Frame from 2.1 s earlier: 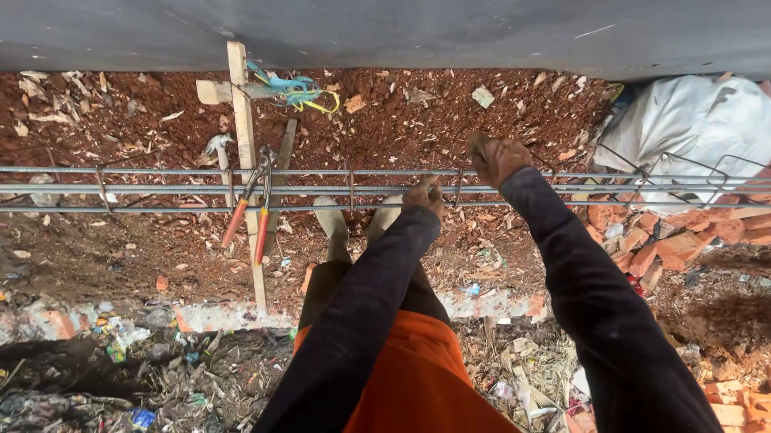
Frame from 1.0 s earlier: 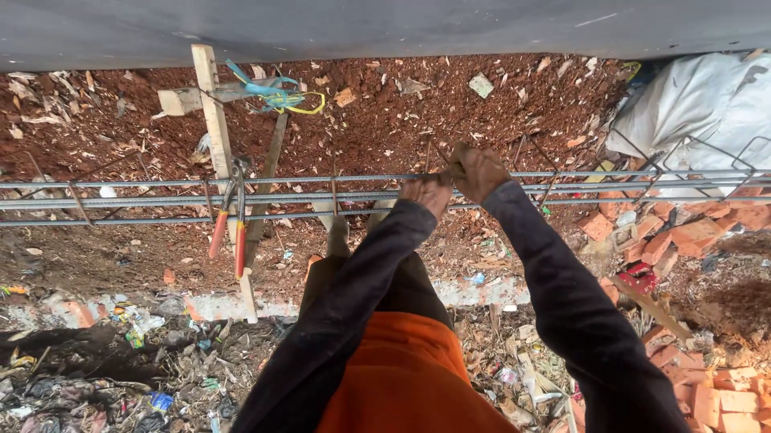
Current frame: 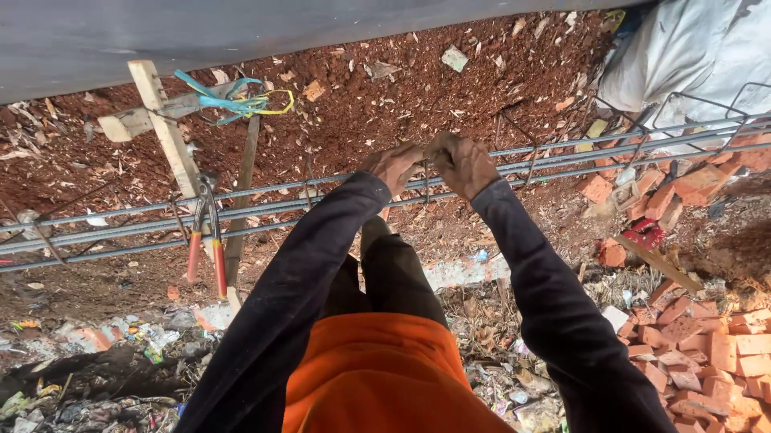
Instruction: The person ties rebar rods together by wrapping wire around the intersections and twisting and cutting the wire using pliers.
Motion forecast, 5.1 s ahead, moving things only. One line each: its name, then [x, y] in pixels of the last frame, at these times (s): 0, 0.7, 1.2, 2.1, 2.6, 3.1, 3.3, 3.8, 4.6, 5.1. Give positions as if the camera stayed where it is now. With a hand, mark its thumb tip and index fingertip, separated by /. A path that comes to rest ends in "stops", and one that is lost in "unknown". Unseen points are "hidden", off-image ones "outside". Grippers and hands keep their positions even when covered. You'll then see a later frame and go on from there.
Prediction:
pliers with orange-red handles: [206, 232] [206, 232] [206, 232] [206, 232] [206, 232] [206, 232] [206, 232] [206, 232] [206, 232] [215, 263]
thin piece of tie wire: [425, 156] [431, 161] [428, 158] [428, 155] [434, 151] [431, 159] [429, 162] [433, 191] hidden hidden
left hand: [412, 165]/[421, 158] [421, 167]/[419, 160] [419, 167]/[420, 160] [424, 164]/[422, 157] [425, 158]/[429, 152] [430, 154]/[431, 147] [428, 161]/[426, 150] [428, 172]/[436, 158] [438, 167]/[443, 154] [240, 224]/[204, 195]
right hand: [444, 152]/[434, 154] [451, 166]/[449, 164] [441, 168]/[443, 144] [438, 160]/[432, 151] [454, 154]/[450, 150] [449, 112]/[455, 114] [447, 180]/[449, 185] [436, 229]/[431, 220] [452, 171]/[456, 161] [288, 294]/[292, 283]

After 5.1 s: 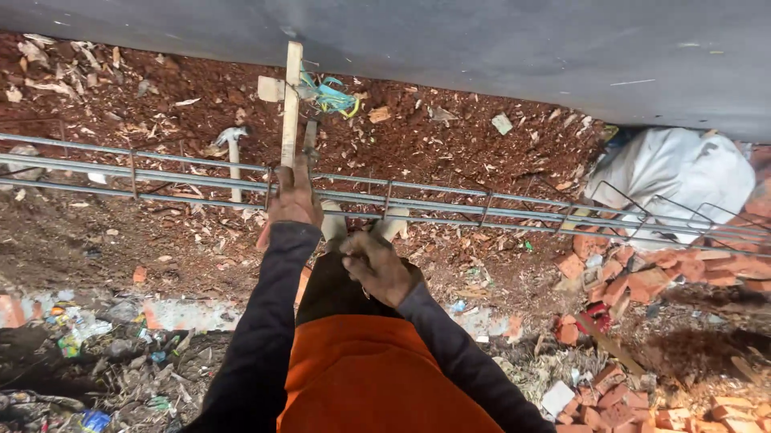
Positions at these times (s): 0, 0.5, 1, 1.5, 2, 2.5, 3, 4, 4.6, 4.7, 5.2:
pliers with orange-red handles: [275, 219] [346, 214] [475, 286] [531, 209] [514, 197] [519, 192] [516, 208] [520, 220] [518, 221] [524, 220] [510, 210]
left hand: [311, 190]/[299, 152] [338, 229]/[340, 206] [442, 210]/[448, 206] [460, 200]/[477, 183] [465, 200]/[475, 191] [468, 207]/[473, 196] [460, 204]/[474, 193] [458, 209]/[476, 196] [462, 203]/[476, 194] [465, 203]/[475, 197] [471, 191]/[479, 192]
right hand: [348, 260]/[351, 252] [360, 218]/[363, 200] [474, 272]/[466, 265] [545, 219]/[537, 207] [532, 206]/[514, 189] [519, 189]/[527, 174] [520, 228]/[533, 222] [532, 232]/[538, 229] [521, 228]/[533, 231] [526, 233]/[538, 233] [523, 229]/[538, 214]

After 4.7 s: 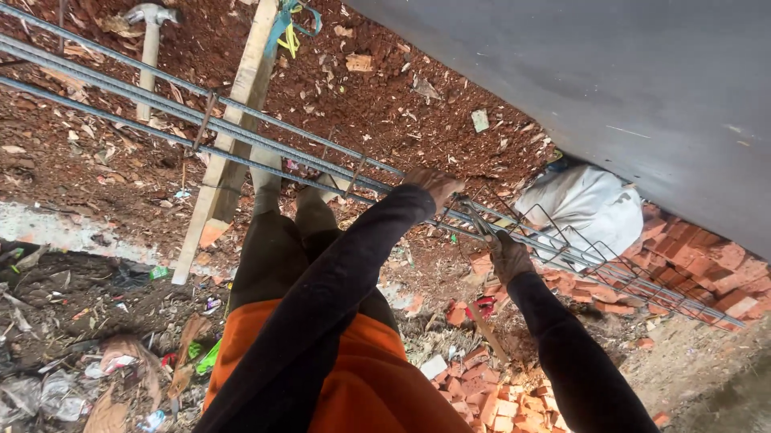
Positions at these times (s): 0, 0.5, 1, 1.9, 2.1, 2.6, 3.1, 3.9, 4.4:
pliers with orange-red handles: [490, 229] [496, 222] [498, 215] [505, 214] [502, 208] [500, 217] [505, 221] [509, 223] [511, 215]
left hand: [443, 193]/[454, 190] [454, 184]/[461, 188] [437, 185]/[462, 166] [227, 190]/[215, 165] [227, 185]/[220, 159] [231, 188]/[225, 160] [239, 191]/[227, 159] [240, 190]/[229, 160] [243, 193]/[233, 163]
right hand: [489, 241]/[495, 242] [498, 244]/[516, 233] [507, 228]/[519, 240] [510, 229]/[527, 213] [512, 220]/[524, 220] [501, 231]/[524, 221] [524, 214]/[528, 244] [518, 216]/[520, 245] [515, 228]/[527, 226]

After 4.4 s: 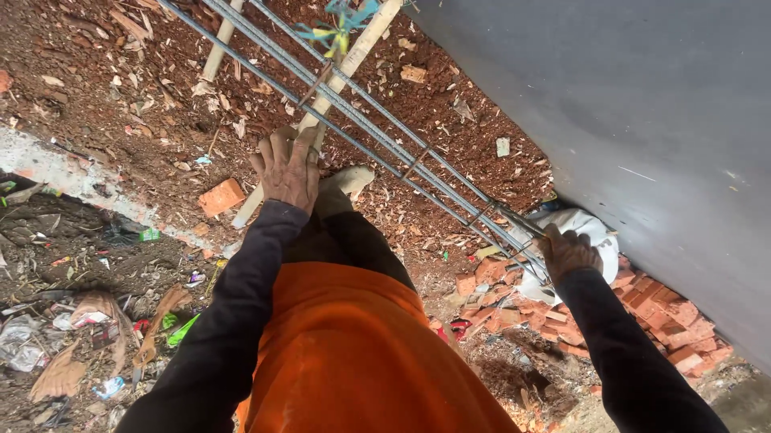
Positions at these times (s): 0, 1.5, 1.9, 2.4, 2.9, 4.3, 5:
pliers with orange-red handles: [532, 230] [416, 225] [347, 222] [183, 223] [87, 188] [67, 136] [138, 160]
left hand: [310, 159]/[311, 128] [402, 250]/[401, 242] [327, 230]/[329, 179] [136, 228]/[186, 158] [11, 198]/[118, 116] outside outside
right hand: [536, 241]/[545, 243] [406, 253]/[420, 260] [333, 252]/[341, 246] [142, 233]/[160, 234] [37, 219]/[63, 217] [10, 176]/[56, 192] [106, 184]/[129, 203]

